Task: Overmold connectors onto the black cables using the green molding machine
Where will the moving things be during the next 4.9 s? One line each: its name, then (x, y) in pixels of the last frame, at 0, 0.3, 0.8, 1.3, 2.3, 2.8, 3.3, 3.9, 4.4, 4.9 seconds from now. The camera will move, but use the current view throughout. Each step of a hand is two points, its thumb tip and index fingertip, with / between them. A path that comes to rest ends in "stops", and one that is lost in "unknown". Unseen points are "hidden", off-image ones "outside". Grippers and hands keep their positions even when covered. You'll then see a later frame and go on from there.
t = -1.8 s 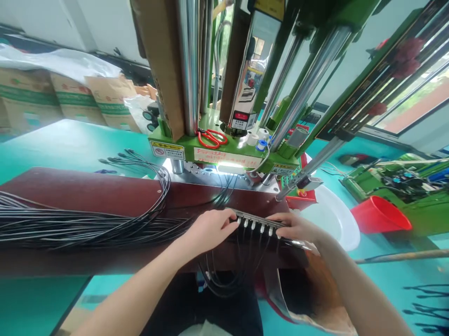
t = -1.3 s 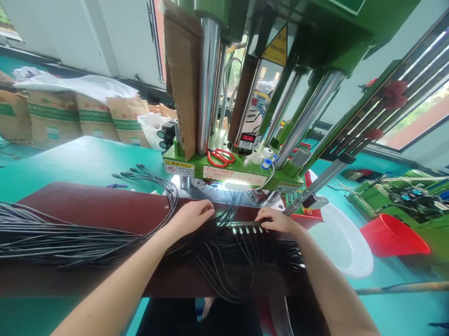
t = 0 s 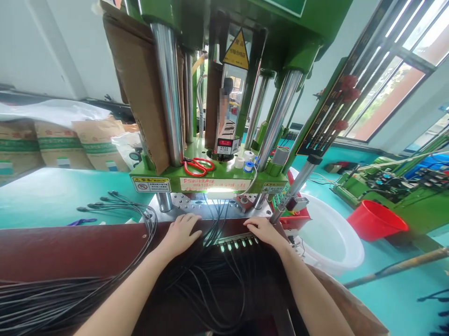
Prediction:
metal connector fixture bar: hidden hidden hidden hidden hidden hidden hidden (216, 203) (228, 210) (227, 215)
bunch of black cables: (213, 232) (213, 232) (213, 232) (213, 232) (218, 219) (214, 214) (230, 230) (206, 282) (12, 215) (131, 207)
left hand: (198, 230)/(201, 220) (197, 234)/(202, 223) (198, 231)/(202, 223) (197, 229)/(200, 223) (221, 205)/(222, 203) (219, 198)/(223, 192) (235, 211)/(241, 215) (219, 279)/(214, 297) (28, 186)/(24, 209) (135, 193)/(128, 211)

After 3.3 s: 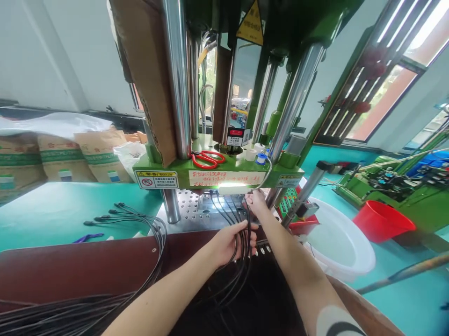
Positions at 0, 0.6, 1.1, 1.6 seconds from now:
metal connector fixture bar: hidden (225, 213) (237, 219) (235, 224)
bunch of black cables: (243, 241) (225, 300) (40, 244) (141, 221)
left hand: (247, 221)/(253, 225) (239, 297)/(236, 317) (50, 210)/(46, 235) (144, 206)/(138, 225)
right hand: (250, 183)/(247, 185) (255, 204)/(254, 206) (263, 209)/(261, 213) (263, 227)/(260, 224)

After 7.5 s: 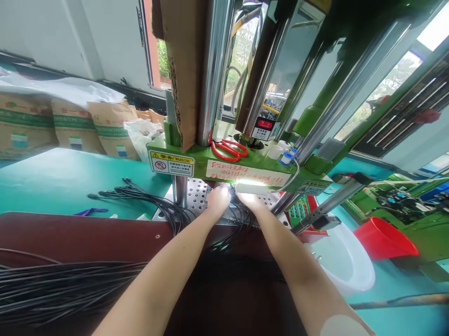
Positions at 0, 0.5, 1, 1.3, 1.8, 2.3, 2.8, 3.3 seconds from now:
left hand: (225, 192)/(225, 189) (224, 192)/(226, 190) (224, 192)/(226, 190) (226, 189)/(227, 190) (226, 190)/(227, 189) (226, 190)/(227, 189) (227, 188)/(227, 188) (234, 195)/(229, 195)
right hand: (238, 184)/(234, 187) (245, 193)/(241, 194) unknown

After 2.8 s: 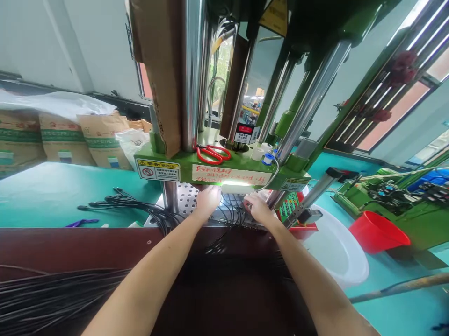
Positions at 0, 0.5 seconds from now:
right hand: (253, 206)/(243, 200) (244, 201)/(237, 197)

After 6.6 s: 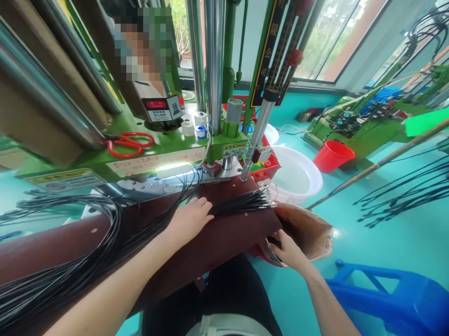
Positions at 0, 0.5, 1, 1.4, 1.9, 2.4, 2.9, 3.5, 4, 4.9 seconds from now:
metal connector fixture bar: (216, 181) (216, 181) (216, 181) (216, 181) (216, 181) (213, 182) (228, 202) stops
bunch of black cables: (217, 209) (215, 209) (242, 248) (243, 245) (240, 252) (209, 230) (221, 231) (230, 230) (226, 226) (223, 237)
left hand: (211, 214)/(208, 211) (200, 215)/(195, 212) (224, 299)/(226, 291) (249, 254)/(250, 265) (246, 231)/(250, 242) (216, 214)/(215, 222) (233, 223)/(228, 228) (240, 223)/(236, 229) (239, 220)/(232, 226) (229, 215)/(223, 222)
right hand: (272, 243)/(266, 228) (249, 267)/(233, 242) (244, 226)/(225, 235) (239, 201)/(223, 195) (225, 239)/(206, 215) (224, 187)/(218, 183) (243, 218)/(235, 209) (245, 217)/(238, 208) (248, 217)/(240, 208) (246, 220)/(239, 210)

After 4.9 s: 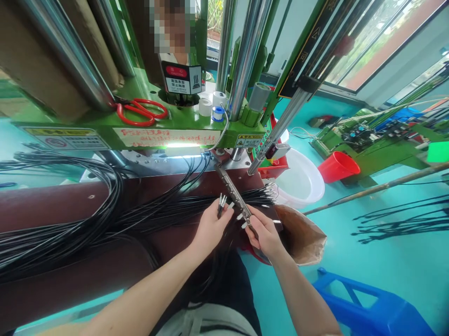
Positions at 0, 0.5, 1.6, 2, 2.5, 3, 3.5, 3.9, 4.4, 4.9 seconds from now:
metal connector fixture bar: (235, 194) (228, 196) (226, 197) (229, 198) (227, 198) (226, 199) (222, 202) (220, 203) (214, 179) (207, 178)
bunch of black cables: (223, 229) (221, 232) (219, 238) (220, 239) (218, 238) (217, 241) (214, 245) (215, 245) (220, 214) (216, 210)
left hand: (233, 207)/(225, 213) (233, 210)/(226, 217) (223, 200)/(221, 208) (219, 196)/(216, 206) (219, 198)/(215, 209) (209, 193)/(202, 214) (210, 197)/(196, 217) (208, 196)/(206, 215) (193, 224)/(194, 218) (186, 221)/(184, 213)
right hand: (250, 216)/(242, 204) (244, 219)/(237, 206) (244, 221)/(236, 208) (248, 220)/(240, 207) (245, 222)/(237, 208) (249, 221)/(239, 209) (246, 225)/(235, 211) (244, 224)/(236, 212) (231, 181)/(227, 183) (257, 201)/(255, 204)

